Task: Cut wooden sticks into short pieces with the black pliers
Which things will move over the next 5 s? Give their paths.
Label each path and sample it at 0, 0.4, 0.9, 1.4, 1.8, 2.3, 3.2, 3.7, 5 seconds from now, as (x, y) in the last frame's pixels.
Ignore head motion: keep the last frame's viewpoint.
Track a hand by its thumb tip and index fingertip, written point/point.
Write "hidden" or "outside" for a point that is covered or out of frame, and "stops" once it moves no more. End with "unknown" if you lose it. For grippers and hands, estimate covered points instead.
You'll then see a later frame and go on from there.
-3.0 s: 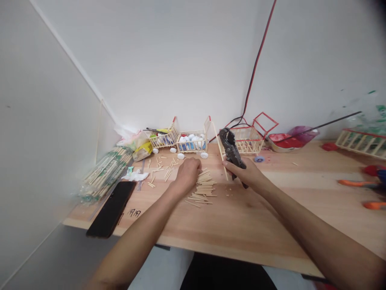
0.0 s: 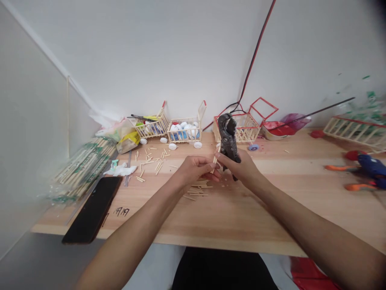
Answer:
black pliers: (229, 141) (225, 142) (223, 150) (223, 154) (221, 155) (217, 155) (212, 155) (212, 153) (214, 151)
long wooden stick: (217, 153) (201, 121) (204, 117) (216, 128) (215, 131) (212, 135) (208, 135) (209, 131) hidden
short wooden stick piece: (214, 162) (197, 142) (197, 142) (203, 150) (202, 152) (202, 155) (197, 154) (198, 153) (190, 149)
left hand: (223, 165)/(219, 171) (202, 148)/(201, 153) (201, 149)/(201, 153) (202, 155)/(203, 164) (201, 157)/(202, 166) (200, 159)/(202, 168) (196, 159)/(197, 167) (196, 157)/(198, 165) (188, 153)/(187, 159)
right hand: (215, 154)/(219, 158) (218, 152)/(218, 155) (219, 157)/(221, 162) (218, 156)/(220, 168) (216, 158)/(220, 171) (214, 160)/(231, 173) (209, 159)/(223, 173) (210, 157)/(223, 166) (214, 156)/(224, 163)

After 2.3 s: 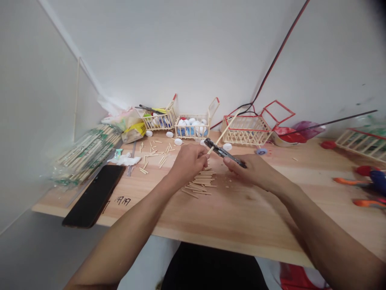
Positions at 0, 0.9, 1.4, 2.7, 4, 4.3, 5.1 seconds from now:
black pliers: (226, 154) (219, 154) (219, 152) (220, 151) (242, 135) (241, 135) (237, 138)
short wooden stick piece: (209, 152) (204, 151) (205, 150) (197, 145) hidden hidden hidden
left hand: (208, 157)/(208, 166) (203, 156)/(203, 164) (203, 154)/(204, 163) (194, 150)/(193, 155) (214, 144)/(215, 149) unknown
right hand: (223, 159)/(238, 174) (216, 157)/(228, 173) (217, 156)/(228, 166) (221, 155)/(230, 163) (241, 140)/(240, 157) (240, 140)/(238, 154) (238, 143)/(234, 150)

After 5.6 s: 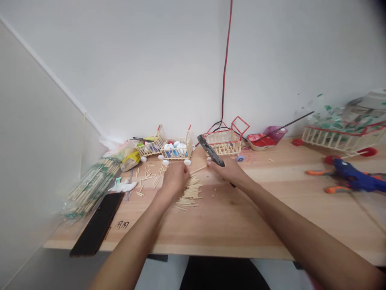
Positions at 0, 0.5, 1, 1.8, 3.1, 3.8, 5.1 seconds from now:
black pliers: (212, 152) (210, 158) (217, 153) (212, 156) (216, 153) (208, 159) (207, 171)
long wooden stick: (198, 170) (201, 165) (208, 160) (204, 163) (207, 164) (203, 171) (194, 162)
short wooden stick piece: hidden hidden (201, 164) (202, 171) (205, 170) hidden (191, 173)
left hand: (184, 173)/(186, 176) (202, 179)/(203, 182) (208, 169)/(204, 172) (207, 176)/(209, 178) (208, 174)/(210, 181) (208, 176)/(206, 180) (195, 176)/(194, 176)
right hand: (207, 161)/(214, 169) (203, 167)/(207, 173) (205, 163)/(209, 166) (200, 166)/(207, 172) (202, 163)/(210, 172) (202, 170)/(207, 174) (203, 175)/(213, 185)

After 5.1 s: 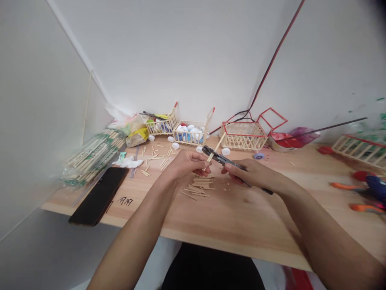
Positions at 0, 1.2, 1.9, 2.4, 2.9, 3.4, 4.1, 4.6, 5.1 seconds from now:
black pliers: (226, 162) (224, 160) (219, 160) (215, 158) (208, 156) (207, 155) (211, 156) (231, 143) (229, 143)
long wooden stick: (215, 150) (214, 150) (211, 151) (208, 149) (201, 146) (198, 148) (206, 155) (212, 160) (214, 159)
short wooden stick piece: (209, 160) (207, 160) (205, 161) (202, 159) (196, 156) (195, 156) (197, 156) hidden hidden
left hand: (214, 165)/(211, 165) (210, 164)/(210, 163) (209, 166)/(207, 164) (206, 165)/(203, 163) (200, 162)/(198, 161) (200, 162)/(196, 161) (201, 160)/(197, 160) (205, 165)/(204, 167) (206, 158)/(208, 161)
right hand: (223, 165)/(227, 178) (221, 165)/(233, 177) (216, 165)/(232, 180) (214, 164)/(227, 175) (207, 160)/(219, 169) (206, 161)/(218, 168) (210, 163)/(221, 169) (230, 149)/(229, 155) (228, 149)/(229, 156)

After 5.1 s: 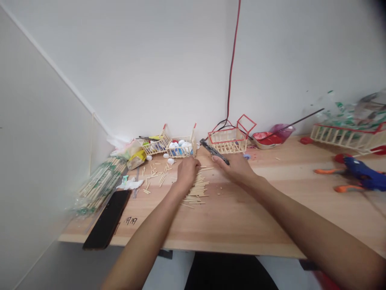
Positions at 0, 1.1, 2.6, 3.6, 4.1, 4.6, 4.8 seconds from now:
black pliers: (215, 151) (221, 149) (216, 157) (213, 159) (213, 159) (212, 160) (211, 160)
long wooden stick: (206, 168) (213, 161) (193, 148) (200, 153) (200, 155) stops
short wooden stick piece: hidden (210, 165) (192, 152) (198, 157) stops
left hand: (199, 169)/(201, 171) (215, 165)/(215, 170) (196, 154)/(197, 159) (201, 160)/(202, 167) (200, 161)/(201, 168) (199, 162)/(200, 171) (199, 164)/(200, 171)
right hand: (214, 157)/(218, 163) (210, 157)/(216, 163) (211, 160)/(221, 171) (209, 163)/(217, 173) (210, 162)/(215, 173) (208, 163)/(218, 175) (208, 163)/(220, 175)

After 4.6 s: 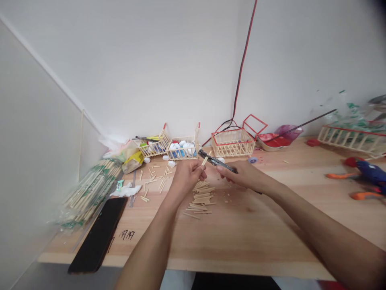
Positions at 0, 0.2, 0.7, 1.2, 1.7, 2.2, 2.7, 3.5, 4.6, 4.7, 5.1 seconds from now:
black pliers: (219, 164) (218, 164) (216, 166) (212, 168) (194, 174) (172, 169) (165, 168) (167, 169) (230, 156) stops
long wooden stick: (206, 159) (206, 160) (205, 163) (201, 165) (185, 174) (171, 172) (159, 171) (158, 175) hidden hidden hidden
short wooden stick piece: (204, 163) (204, 163) (203, 166) (199, 168) (184, 179) (170, 176) (159, 174) (157, 177) hidden hidden hidden
left hand: (206, 166)/(207, 176) (205, 168)/(207, 176) (205, 172)/(205, 178) (203, 175)/(201, 180) (189, 182)/(188, 188) unknown
right hand: (216, 167)/(225, 179) (216, 168)/(228, 180) (214, 170)/(229, 182) (210, 172)/(223, 183) (194, 181)/(209, 183) (169, 176)/(186, 171) (164, 176)/(181, 172) (164, 176)/(183, 170) (231, 155)/(231, 174) stops

